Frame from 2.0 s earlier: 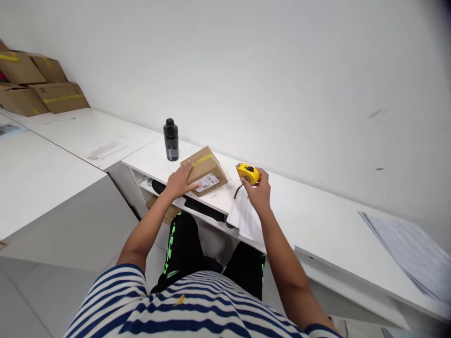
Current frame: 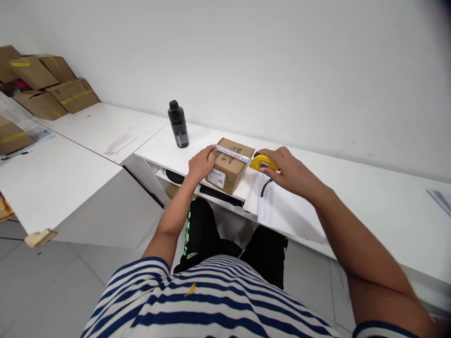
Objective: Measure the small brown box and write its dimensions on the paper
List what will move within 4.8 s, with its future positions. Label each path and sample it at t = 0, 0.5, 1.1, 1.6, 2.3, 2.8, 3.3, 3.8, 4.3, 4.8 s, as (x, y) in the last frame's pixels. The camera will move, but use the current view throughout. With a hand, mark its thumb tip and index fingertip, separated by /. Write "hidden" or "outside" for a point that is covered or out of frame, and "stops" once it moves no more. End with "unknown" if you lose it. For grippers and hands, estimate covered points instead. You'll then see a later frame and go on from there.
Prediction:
yellow tape measure: (264, 163) (262, 156) (217, 142) (269, 203) (270, 192) stops
red and black pen: (280, 174) (280, 174) (280, 174) (280, 174) (293, 165) (301, 175) stops
left hand: (211, 154)/(216, 146) (210, 154)/(216, 147) (210, 154)/(201, 141) (267, 211)/(276, 206) (277, 199)/(268, 191) (276, 197)/(266, 191) (278, 198)/(267, 193) stops
right hand: (263, 169)/(258, 154) (259, 162)/(255, 146) (218, 147)/(213, 134) (275, 221)/(264, 198) (288, 164)/(285, 167) (286, 168)/(284, 177) (286, 170)/(285, 178) (288, 169)/(286, 178) (289, 170)/(289, 179) (291, 171)/(293, 180)

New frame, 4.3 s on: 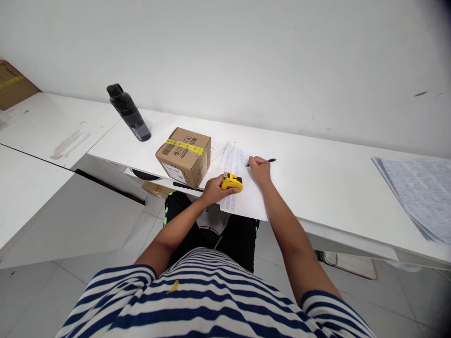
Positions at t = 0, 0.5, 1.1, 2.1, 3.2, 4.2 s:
small brown cardboard box: (184, 157) (184, 157) (184, 157) (184, 157) (185, 164) (168, 164)
yellow tape measure: (232, 182) (233, 183) (233, 182) (197, 201) (215, 155) (211, 200)
red and black pen: (261, 162) (263, 163) (245, 165) (229, 180) stops
left hand: (239, 190)/(230, 185) (239, 191)/(230, 185) (240, 194)/(231, 186) (172, 201)/(176, 199) (175, 142)/(174, 140) (198, 190)/(190, 190)
right hand: (250, 158)/(251, 167) (252, 158)/(254, 167) (244, 164)/(243, 158) (198, 211)/(201, 190) (209, 163)/(216, 141) (213, 202)/(220, 196)

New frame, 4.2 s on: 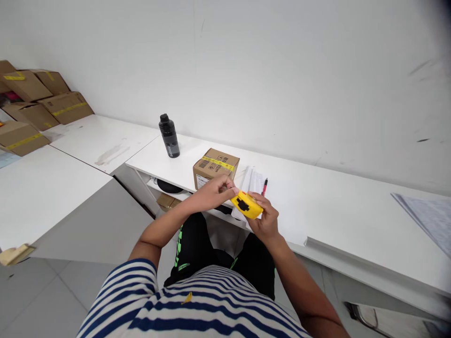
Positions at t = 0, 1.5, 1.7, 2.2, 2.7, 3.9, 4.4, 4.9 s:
small brown cardboard box: (216, 169) (220, 176) (220, 176) (219, 172) (200, 174) (213, 191) (216, 186) (218, 183)
yellow tape measure: (247, 205) (226, 146) (229, 145) (261, 173) (244, 180) (206, 167) (249, 188) (253, 190)
left hand: (241, 191)/(230, 193) (221, 177)/(221, 172) (218, 180)/(221, 170) (236, 196)/(226, 167) (187, 172)/(183, 169) (198, 180)/(200, 172) (199, 178)/(203, 168) (199, 176)/(203, 167)
right hand: (244, 210)/(253, 204) (235, 146)/(225, 140) (234, 148)/(228, 140) (254, 180)/(265, 170) (237, 186)/(245, 176) (205, 171)/(200, 160) (243, 194)/(242, 175) (249, 196)/(248, 175)

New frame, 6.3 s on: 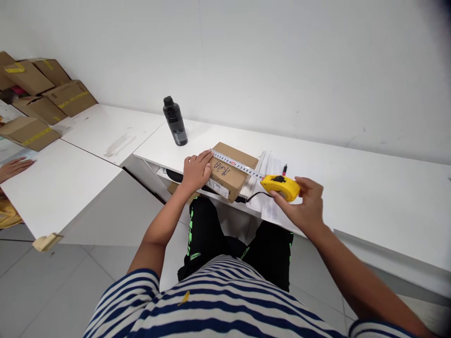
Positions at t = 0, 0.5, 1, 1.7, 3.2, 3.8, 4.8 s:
small brown cardboard box: (231, 172) (226, 174) (227, 174) (223, 157) stops
yellow tape measure: (280, 187) (233, 154) (234, 151) (298, 211) (281, 203) stops
red and black pen: (284, 172) (284, 172) (284, 172) (284, 172) (307, 170) stops
left hand: (209, 164)/(214, 153) (210, 165)/(214, 154) (208, 165)/(211, 151) (287, 209)/(283, 192) (286, 196)/(278, 196) stops
right hand: (273, 193)/(292, 177) (228, 159)/(232, 146) (230, 155)/(232, 139) (300, 210)/(299, 199) (299, 157)/(286, 167) (287, 165)/(294, 175) (289, 166)/(294, 175)

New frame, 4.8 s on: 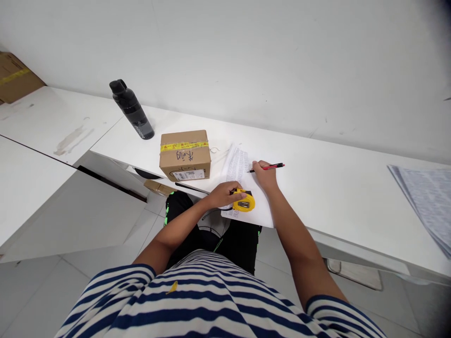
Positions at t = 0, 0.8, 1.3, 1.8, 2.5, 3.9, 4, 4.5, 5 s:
small brown cardboard box: (185, 155) (185, 155) (185, 155) (185, 155) (185, 155) (184, 157) (184, 158) (173, 156) (189, 160)
yellow tape measure: (243, 201) (243, 201) (245, 198) (235, 174) (218, 143) (192, 166) (194, 167) (210, 169) (188, 140)
red and black pen: (266, 167) (268, 166) (266, 166) (260, 169) (250, 172) stops
left hand: (247, 195)/(242, 195) (248, 195)/(243, 195) (247, 194)/(241, 193) (225, 175)/(220, 174) (155, 152)/(149, 162) (176, 122)/(177, 132) (176, 123)/(178, 132) (177, 177)/(160, 147) (184, 179)/(166, 151)
right hand: (253, 163)/(256, 171) (255, 163)/(260, 172) (262, 158)/(258, 158) (228, 185)/(233, 169) (222, 151)/(221, 140) (183, 176)/(195, 161) (186, 176)/(199, 162) (204, 175)/(215, 164) (186, 154)/(194, 139)

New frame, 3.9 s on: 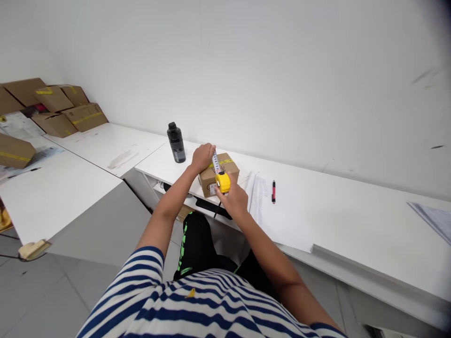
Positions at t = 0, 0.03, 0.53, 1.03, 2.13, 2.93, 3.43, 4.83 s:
small brown cardboard box: (217, 175) (217, 175) (208, 174) (220, 178) (227, 183) (224, 179) (224, 180) (222, 174)
yellow tape measure: (223, 182) (226, 182) (238, 185) (224, 161) (216, 162) (256, 169) (235, 159) (255, 202)
left hand: (215, 149)/(213, 156) (216, 148)/(214, 155) (210, 189)/(198, 166) (215, 193)/(201, 170) (211, 176)/(208, 166) (210, 175)/(208, 164) (213, 175)/(201, 161) (262, 201)/(256, 193)
right hand: (217, 188)/(226, 178) (219, 188)/(229, 179) (234, 189)/(243, 182) (221, 170)/(228, 161) (216, 171)/(213, 160) (255, 177)/(255, 168) (234, 168)/(234, 158) (270, 186)/(271, 183)

